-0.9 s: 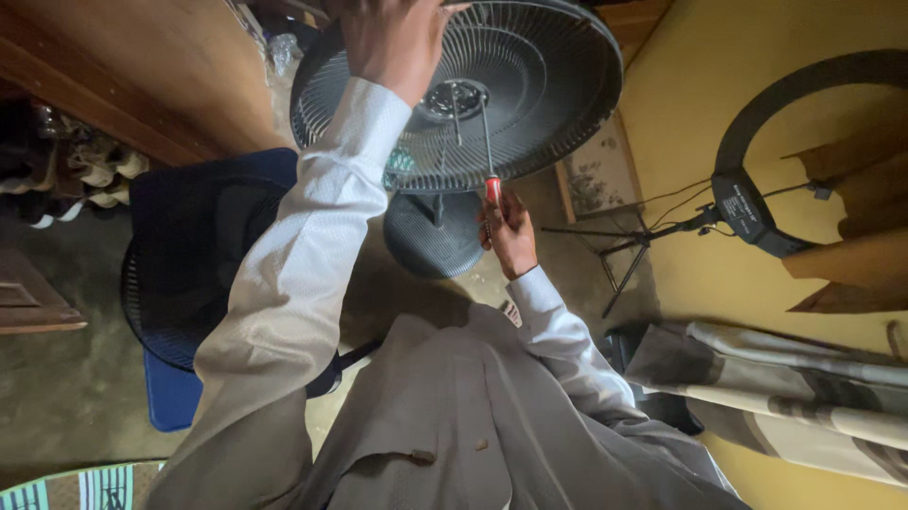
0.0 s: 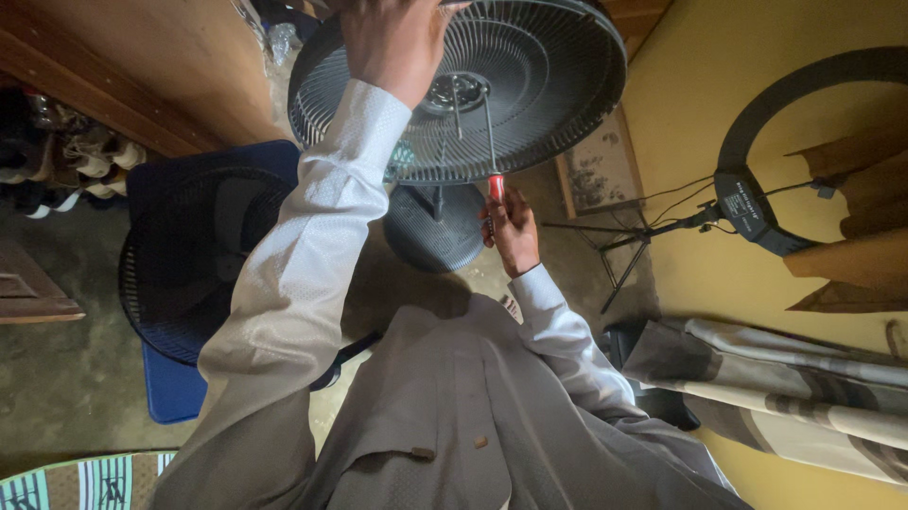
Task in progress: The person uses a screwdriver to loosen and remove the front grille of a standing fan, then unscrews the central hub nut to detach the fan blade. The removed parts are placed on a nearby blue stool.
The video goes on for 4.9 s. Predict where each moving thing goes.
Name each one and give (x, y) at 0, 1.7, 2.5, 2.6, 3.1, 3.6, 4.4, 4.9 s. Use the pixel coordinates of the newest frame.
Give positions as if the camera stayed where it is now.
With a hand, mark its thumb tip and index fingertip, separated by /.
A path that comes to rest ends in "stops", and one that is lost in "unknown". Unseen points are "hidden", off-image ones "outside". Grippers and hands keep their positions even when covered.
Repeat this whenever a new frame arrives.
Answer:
red-handled screwdriver: (495, 173) (495, 168) (490, 179) (489, 178) (495, 170) (484, 176) (483, 169) (483, 159)
standing fan with black rear grille: (457, 89) (455, 86) (444, 95) (446, 95) (441, 90) (438, 89) (421, 72) (421, 72)
left hand: (461, 1)/outside outside (456, 5)/outside (435, 30)/outside (435, 20)/outside (460, 34)/outside (486, 178)/(478, 182) (482, 172)/(483, 173)
right hand: (492, 198)/(491, 188) (496, 192)/(489, 184) (506, 190)/(481, 185) (509, 186)/(487, 180) (512, 194)/(485, 192) (500, 196)/(474, 197) (499, 200)/(485, 190) (487, 200)/(493, 198)

